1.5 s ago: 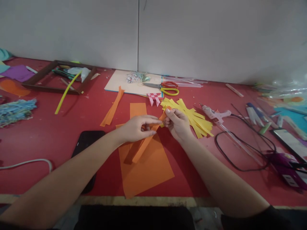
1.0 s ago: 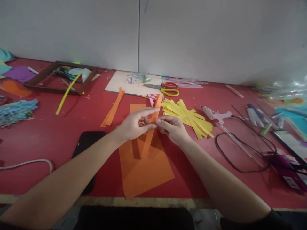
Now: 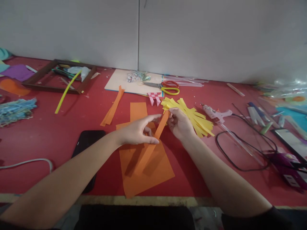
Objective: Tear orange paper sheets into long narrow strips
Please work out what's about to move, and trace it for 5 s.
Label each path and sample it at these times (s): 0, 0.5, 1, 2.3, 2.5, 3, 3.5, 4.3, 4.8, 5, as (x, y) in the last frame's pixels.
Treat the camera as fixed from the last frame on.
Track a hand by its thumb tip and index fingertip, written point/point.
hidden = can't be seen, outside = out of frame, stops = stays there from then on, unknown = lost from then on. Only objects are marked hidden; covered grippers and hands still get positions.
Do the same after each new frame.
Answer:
folded orange paper strip: (153, 141) (155, 137) (164, 143) (171, 154) (166, 149) (161, 134) (148, 118) (127, 101) (157, 134) (165, 132)
left hand: (160, 141)/(162, 116) (159, 135)/(156, 112) (161, 126)/(156, 117) (157, 125)/(153, 125) (156, 120)/(153, 121) (147, 109)/(144, 111) (136, 95)/(131, 99) (132, 95)/(127, 101) (165, 133)/(155, 132) (160, 120)/(152, 121)
right hand: (169, 110)/(173, 114) (164, 111)/(164, 115) (159, 121)/(160, 123) (156, 122)/(158, 124) (157, 122)/(159, 124) (157, 123)/(157, 124) (156, 123)/(157, 125) (159, 125)/(159, 126) (158, 116)/(157, 120) (159, 116)/(160, 123)

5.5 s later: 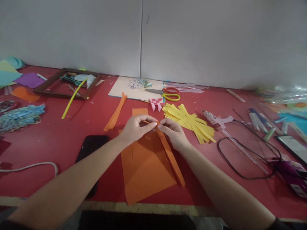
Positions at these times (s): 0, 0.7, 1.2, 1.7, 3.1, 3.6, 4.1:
folded orange paper strip: (169, 151) (173, 159) (164, 140) (159, 133) (169, 150) (164, 139) (160, 134)
left hand: (157, 123)/(155, 123) (159, 129)/(157, 130) (151, 115)/(147, 118) (145, 110)/(141, 113) (157, 123)/(153, 124) (148, 111)/(143, 114) (157, 120)/(149, 124)

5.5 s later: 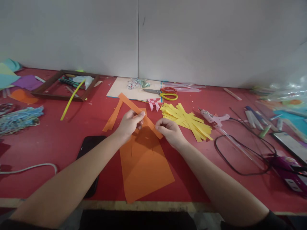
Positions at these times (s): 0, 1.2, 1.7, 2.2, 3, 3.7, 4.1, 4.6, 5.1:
folded orange paper strip: (141, 115) (156, 141) (166, 143) (165, 159) (167, 162) (158, 134) (160, 137) (147, 118) (144, 116)
left hand: (147, 112)/(141, 116) (161, 140)/(151, 138) (152, 119)/(147, 119) (157, 127)/(153, 127) (157, 129)/(154, 129) (146, 109)/(140, 112) (161, 128)/(153, 127) (148, 110)/(142, 115) (158, 124)/(150, 123)

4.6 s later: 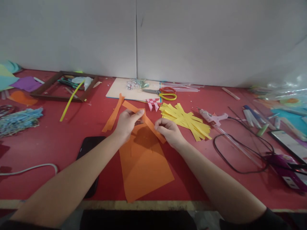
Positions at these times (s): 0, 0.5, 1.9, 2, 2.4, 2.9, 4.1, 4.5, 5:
folded orange paper strip: (146, 118) (144, 116) (164, 137) (165, 139) (165, 142) (169, 152) (163, 150) (159, 159) (161, 160)
left hand: (147, 110)/(142, 115) (158, 124)/(149, 123) (154, 120)/(152, 116) (152, 120)/(152, 110) (149, 121)/(152, 115) (154, 123)/(151, 122) (155, 123)/(149, 124) (157, 126)/(151, 126) (156, 124)/(150, 126)
right hand: (155, 127)/(156, 128) (155, 126)/(157, 128) (158, 120)/(158, 133) (157, 122)/(157, 135) (156, 125)/(155, 138) (156, 125)/(150, 126) (155, 124)/(153, 117) (154, 123)/(154, 125) (154, 123)/(155, 126)

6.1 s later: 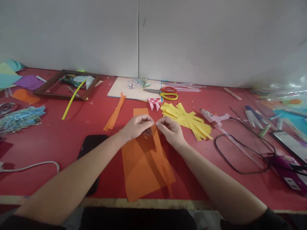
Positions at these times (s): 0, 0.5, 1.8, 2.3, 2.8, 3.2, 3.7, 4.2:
folded orange paper strip: (162, 157) (162, 159) (157, 156) (157, 151) (157, 151) (152, 145) stops
right hand: (156, 123)/(158, 126) (156, 122)/(159, 126) (158, 120)/(163, 126) stops

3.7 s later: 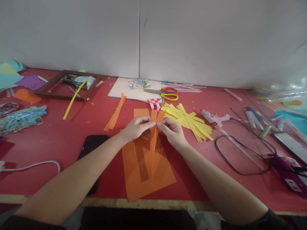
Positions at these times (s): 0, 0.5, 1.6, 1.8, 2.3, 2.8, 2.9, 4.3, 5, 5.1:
folded orange paper strip: (153, 143) (154, 145) (157, 147) (154, 145) (155, 141) (161, 140) (160, 138) (159, 130) stops

